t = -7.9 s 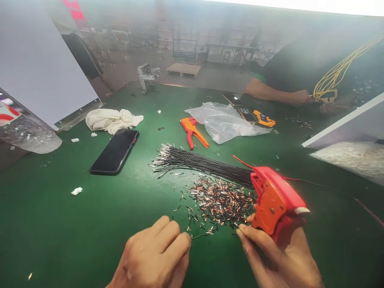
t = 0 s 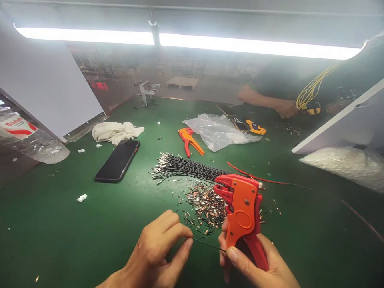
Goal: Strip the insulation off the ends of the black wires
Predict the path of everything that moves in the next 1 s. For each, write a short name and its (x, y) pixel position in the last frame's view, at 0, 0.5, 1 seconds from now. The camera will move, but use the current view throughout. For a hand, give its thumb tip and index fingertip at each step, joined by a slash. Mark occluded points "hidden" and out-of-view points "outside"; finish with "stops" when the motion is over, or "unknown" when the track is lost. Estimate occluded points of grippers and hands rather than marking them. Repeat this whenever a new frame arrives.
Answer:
red and orange wire stripper: hidden (241, 215) (231, 216)
left hand: (184, 235)/(192, 244) (193, 239)/(195, 240) (173, 228)/(185, 232)

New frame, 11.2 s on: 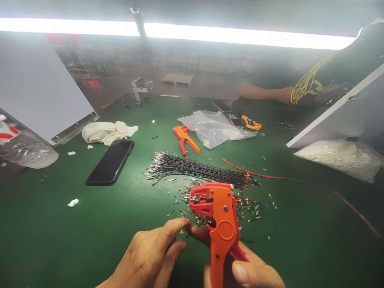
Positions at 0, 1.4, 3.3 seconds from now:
red and orange wire stripper: (223, 226) (234, 223) (217, 232)
thin black wire: (187, 237) hidden (159, 243)
right hand: (234, 270)/(196, 234) (212, 261)/(201, 214) outside/(198, 255)

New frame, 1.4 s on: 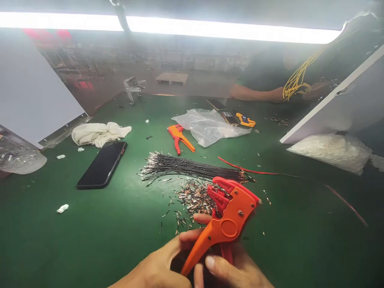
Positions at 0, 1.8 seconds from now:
red and orange wire stripper: (228, 222) (211, 232)
right hand: (206, 261)/(195, 214) outside/(192, 256)

